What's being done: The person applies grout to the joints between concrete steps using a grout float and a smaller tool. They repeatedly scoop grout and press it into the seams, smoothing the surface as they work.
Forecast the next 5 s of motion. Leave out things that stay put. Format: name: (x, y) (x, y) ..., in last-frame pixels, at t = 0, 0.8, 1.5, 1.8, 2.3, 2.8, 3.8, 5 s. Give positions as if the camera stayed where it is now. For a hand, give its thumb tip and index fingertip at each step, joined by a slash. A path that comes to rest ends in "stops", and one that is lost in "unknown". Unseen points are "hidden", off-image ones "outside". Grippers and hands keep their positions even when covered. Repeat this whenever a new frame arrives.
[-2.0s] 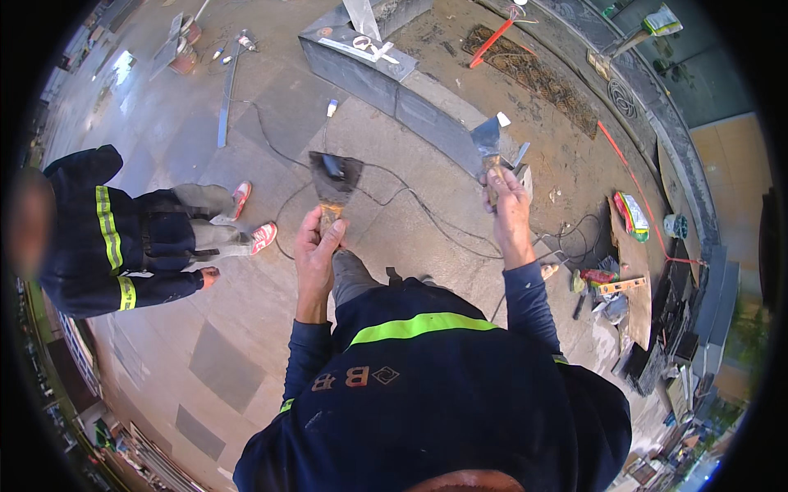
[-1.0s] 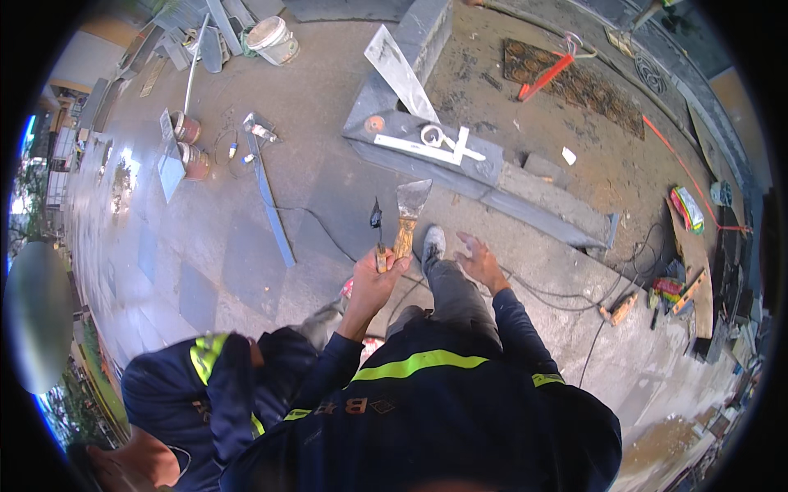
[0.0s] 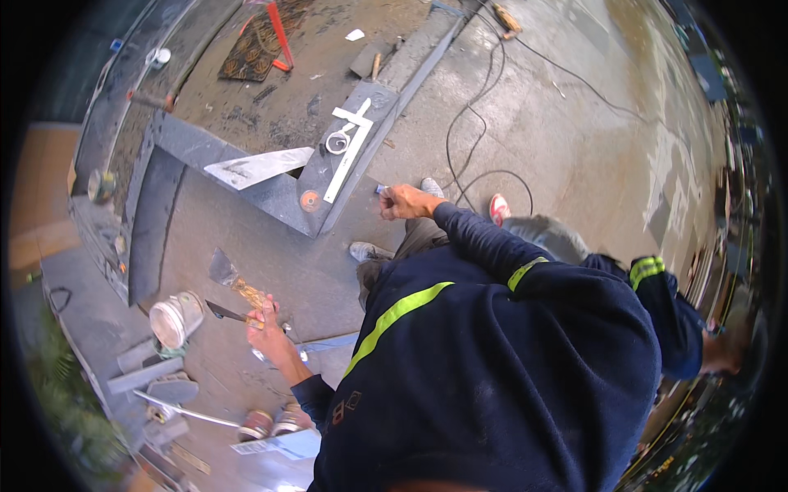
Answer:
wide putty knife with black grout: (236, 316) (351, 195) (414, 132) (414, 94) (420, 28) (518, 11) outside outside
narrow wooden-handled putty knife: (239, 284) (375, 155) (439, 111) (442, 82) (449, 24) (537, 17) (598, 16) outside
left hand: (266, 301)/(263, 315) (390, 199)/(377, 208) (443, 154)/(432, 158) (444, 119)/(433, 121) (441, 48)/(431, 52) (528, 27)/(516, 24) outside outside
right hand: (378, 215)/(385, 215) (501, 208)/(496, 211) (500, 211)/(495, 211) (508, 190)/(502, 192) (468, 70)/(457, 72) (539, 17)/(527, 14) (604, 16)/(596, 17) outside

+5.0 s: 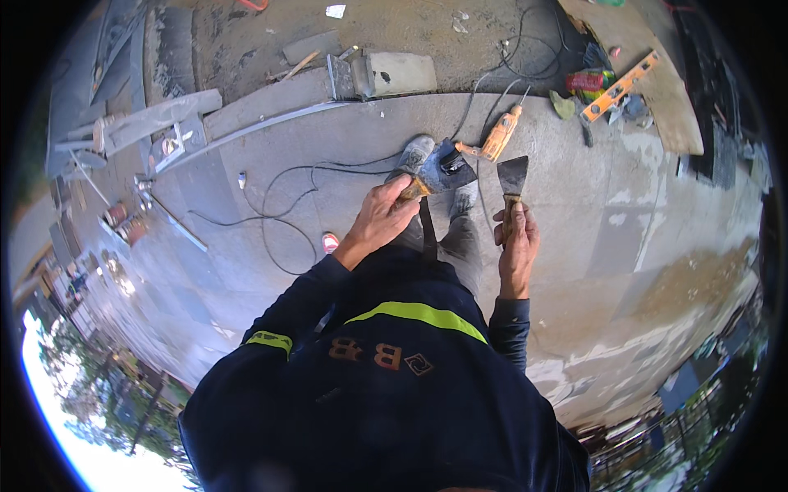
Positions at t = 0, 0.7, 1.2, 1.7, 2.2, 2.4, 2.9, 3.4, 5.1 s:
wide putty knife with black grout: (426, 182) (459, 250) (432, 286) (411, 319) (367, 371) (366, 378) (339, 357) (368, 310) (259, 145)
narrow wooden-handled putty knife: (512, 197) (571, 197) (504, 239) (489, 303) (387, 359) (382, 367) (401, 342) (413, 320) outside
left hand: (415, 204)/(410, 193) (459, 270)/(452, 251) (433, 302)/(428, 286) (409, 332)/(407, 313) (366, 379)/(365, 366) (365, 386)/(364, 373) (350, 370)/(347, 357) (380, 330)/(372, 308) (259, 165)/(263, 151)
right hand: (521, 206)/(507, 204) (578, 208)/(565, 192) (516, 257)/(503, 223) (498, 310)/(484, 300) (406, 367)/(384, 360) (399, 374)/(379, 368) (408, 354)/(401, 334) (420, 335)/(416, 315) outside

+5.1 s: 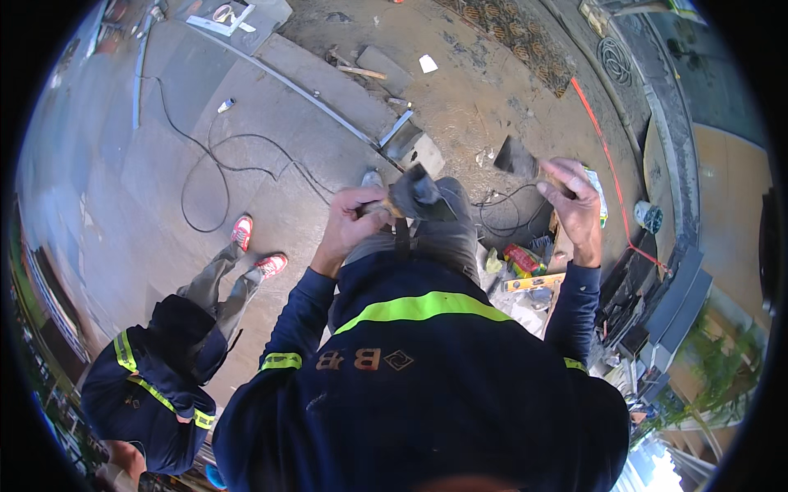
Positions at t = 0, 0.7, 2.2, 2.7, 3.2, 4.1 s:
wide putty knife with black grout: (396, 203) (387, 254) (506, 231) (513, 225) (529, 240) (513, 231)
narrow wooden-handled putty knife: (539, 172) (489, 90) (543, 194) (544, 216) (564, 217) (540, 117)
left hand: (383, 219)/(391, 208) (394, 265)/(387, 251) (522, 236)/(503, 234) (522, 237)/(508, 233) (532, 256)/(523, 243) (519, 241)/(512, 229)
right hand: (540, 191)/(540, 165) (495, 97)/(487, 94) (554, 196)/(543, 194) (556, 219)/(544, 211) (571, 206)/(570, 220) (548, 122)/(537, 118)

